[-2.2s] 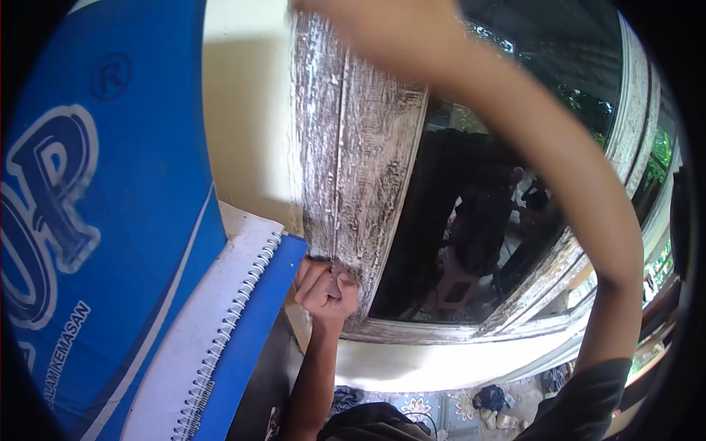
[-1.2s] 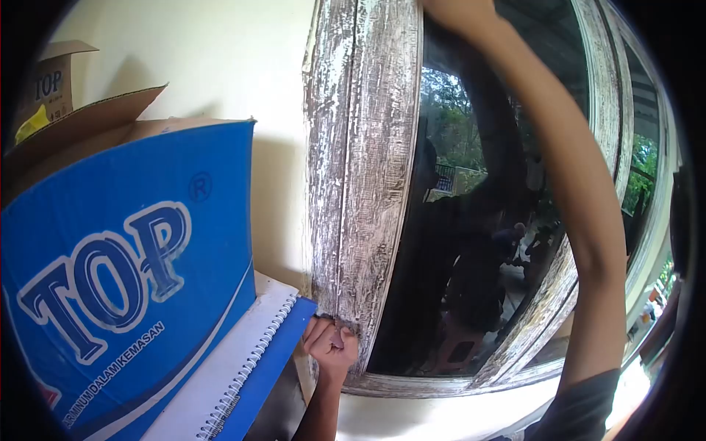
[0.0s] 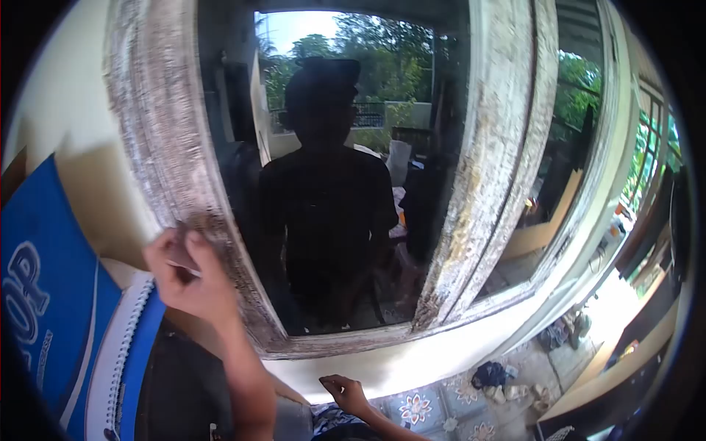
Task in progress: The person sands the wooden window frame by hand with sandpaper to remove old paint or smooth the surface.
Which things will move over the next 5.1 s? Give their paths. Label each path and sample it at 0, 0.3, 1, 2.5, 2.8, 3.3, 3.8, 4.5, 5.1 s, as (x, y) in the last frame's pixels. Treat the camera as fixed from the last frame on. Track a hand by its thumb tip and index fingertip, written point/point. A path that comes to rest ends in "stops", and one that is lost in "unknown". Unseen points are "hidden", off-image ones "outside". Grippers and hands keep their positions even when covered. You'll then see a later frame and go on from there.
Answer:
small reddish-brown sandpaper piece: (183, 249) (128, 166) (163, 92) (188, 149) (178, 159) (164, 173) (343, 320) (474, 373) (535, 307)
small sandpaper piece with light blue backing: hidden hidden (474, 288) hidden (452, 271) (480, 297) (476, 328) (489, 361) (545, 307)
left hand: (183, 236)/(179, 239) (142, 159)/(133, 167) (189, 85)/(143, 74) (251, 156)/(174, 128) (178, 44)/(139, 32) (185, 164)/(151, 158) (343, 316)/(342, 320) (474, 376)/(476, 371) (533, 313)/(533, 303)
right hand: (324, 381)/(322, 376) (364, 383)/(362, 379) (459, 301)/(468, 294) (456, 273)/(456, 268) (446, 282)/(446, 277) (478, 306)/(479, 302) (480, 334)/(480, 328) (492, 361)/(489, 353) (546, 310)/(547, 306)

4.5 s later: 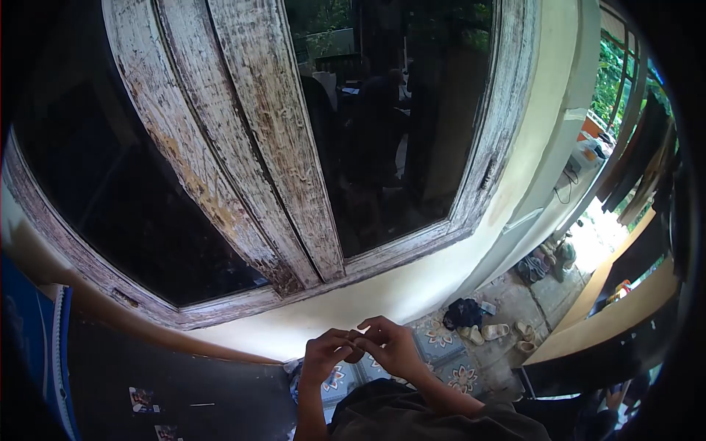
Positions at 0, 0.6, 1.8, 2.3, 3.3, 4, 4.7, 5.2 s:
small reddish-brown sandpaper piece: (350, 348) (447, 261) (369, 261) (434, 252) (390, 249) (385, 236) (384, 240) (401, 217)
small sandpaper piece with light blue backing: (357, 338) (463, 261) (505, 155) (506, 155) (497, 149) (526, 9) outside (514, 3)
left hand: (351, 352)/(352, 346) (444, 269)/(441, 256) (371, 267)/(364, 259) (434, 256)/(429, 247) (395, 254)/(382, 250) (387, 240)/(380, 236) (388, 247)/(378, 240) (407, 227)/(401, 213)
right hand: (361, 338)/(359, 328) (465, 265)/(467, 260) (505, 162)/(508, 154) (505, 160)/(510, 153) (500, 156)/(502, 147) (527, 27)/(528, 15) (503, 9)/outside outside

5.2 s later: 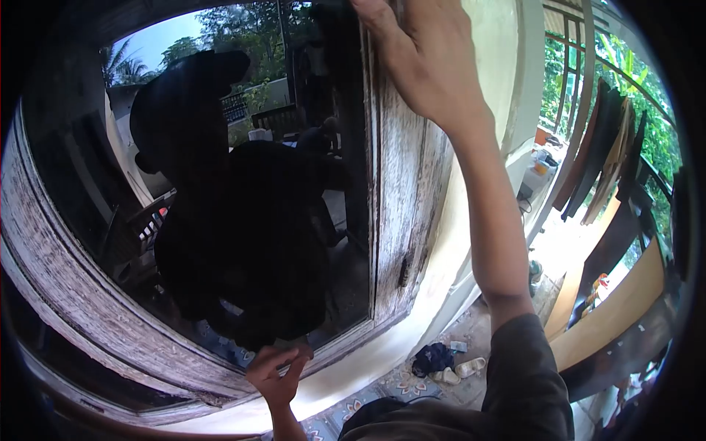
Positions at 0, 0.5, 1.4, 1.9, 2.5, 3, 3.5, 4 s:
small reddish-brown sandpaper piece: (296, 351) (279, 351) (173, 311) (329, 78) (323, 79) (42, 275) (68, 284) (78, 283)
small sandpaper piece with light blue backing: (392, 38) (387, 68) (418, 24) (433, 5) (426, 98) (417, 91) (410, 126) (402, 159)
left hand: (306, 358)/(293, 350) (292, 355)/(280, 350) (193, 327)/(164, 338) (316, 101)/(279, 65) (307, 106)/(322, 76) (94, 274)/(40, 250) (133, 307)/(77, 276) (153, 319)/(96, 288)
right hand: (367, 16)/outside (351, 107)/(390, 34) outside (407, 54)/outside (390, 169)/(410, 85) (367, 162)/(402, 80) unknown

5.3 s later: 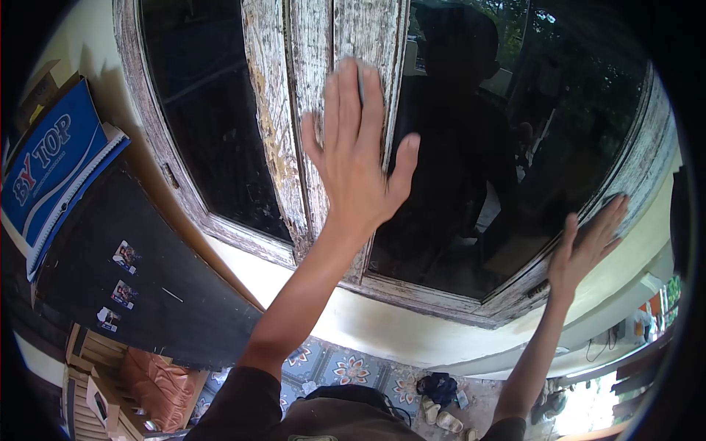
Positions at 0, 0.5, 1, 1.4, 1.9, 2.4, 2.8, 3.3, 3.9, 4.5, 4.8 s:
small reddish-brown sandpaper piece: (357, 68) (374, 3) (368, 59) (365, 82) (375, 140) (372, 172) (363, 121) hidden hidden hidden hidden
small sandpaper piece with light blue backing: (614, 203) (651, 138) (623, 190) (613, 190) (585, 231) (574, 251) (592, 230) hidden hidden hidden hidden
left hand: (409, 149)/(364, 86) (428, 85)/(387, 15) (420, 131)/(377, 69) (411, 147)/(370, 88) (429, 185)/(385, 133) (425, 204)/(383, 154) (419, 158)/(365, 108) (438, 92)/(390, 23) (432, 25)/outside outside unknown
right hand: (566, 216)/(615, 200) (618, 160)/(650, 139) (579, 213)/(621, 191) (561, 223)/(605, 198) (537, 248)/(581, 223) (534, 259)/(578, 233) (546, 241)/(593, 215) (588, 197)/(627, 168) (621, 148)/(650, 122) (620, 128)/(654, 105) unknown

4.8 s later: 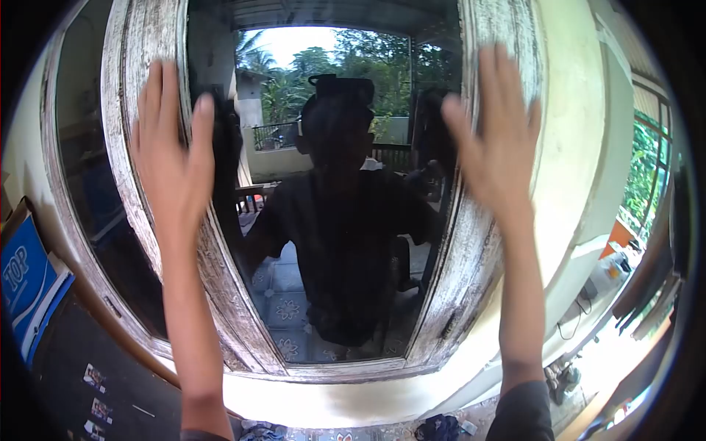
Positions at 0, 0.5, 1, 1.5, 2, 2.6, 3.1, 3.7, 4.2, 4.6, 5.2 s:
small reddish-brown sandpaper piece: hidden hidden hidden hidden hidden (215, 277) (201, 270) (199, 244) (244, 313) (232, 302) (218, 267)
small sandpaper piece with light blue backing: hidden hidden hidden hidden hidden (447, 274) (453, 266) (469, 235) (443, 300) (455, 286) (456, 245)
left hand: (207, 88)/(171, 50) (211, 46)/(174, 11) (220, 46)/(186, 6) (212, 111)/(169, 65) (228, 205)/(172, 162) (268, 297)/(212, 263) (253, 294)/(205, 263) (246, 276)/(201, 243) (279, 322)/(239, 302) (275, 319)/(232, 297) (270, 296)/(222, 268)
right hand: (449, 91)/(486, 40) (459, 68)/(491, 17) (452, 82)/(488, 27) (441, 141)/(479, 84) (426, 217)/(472, 162) (410, 296)/(449, 252) (411, 298)/(454, 253) (412, 286)/(462, 242) (401, 317)/(443, 285) (408, 316)/(447, 284) (404, 293)/(446, 252)

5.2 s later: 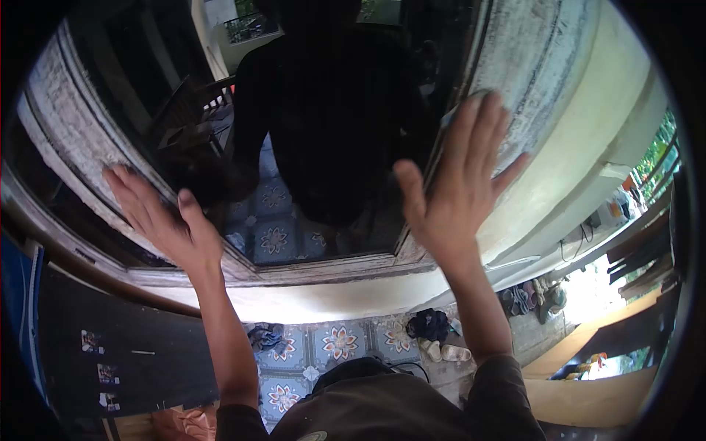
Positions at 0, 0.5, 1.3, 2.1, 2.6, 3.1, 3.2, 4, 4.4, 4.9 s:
small reddish-brown sandpaper piece: (119, 173) (120, 172) (85, 147) (75, 129) (61, 118) hidden hidden hidden hidden hidden
small sandpaper piece with light blue backing: (474, 107) (466, 127) (506, 105) (507, 65) (513, 45) hidden hidden hidden hidden hidden
left hand: (192, 194)/(129, 172) (191, 197)/(129, 168) (159, 168)/(92, 142) (140, 137)/(74, 108) (122, 127)/(55, 92) unknown
right hand: (392, 173)/(459, 116) (384, 179)/(464, 128) (435, 144)/(506, 94) (441, 109)/(506, 47) (438, 93)/(498, 14) unknown

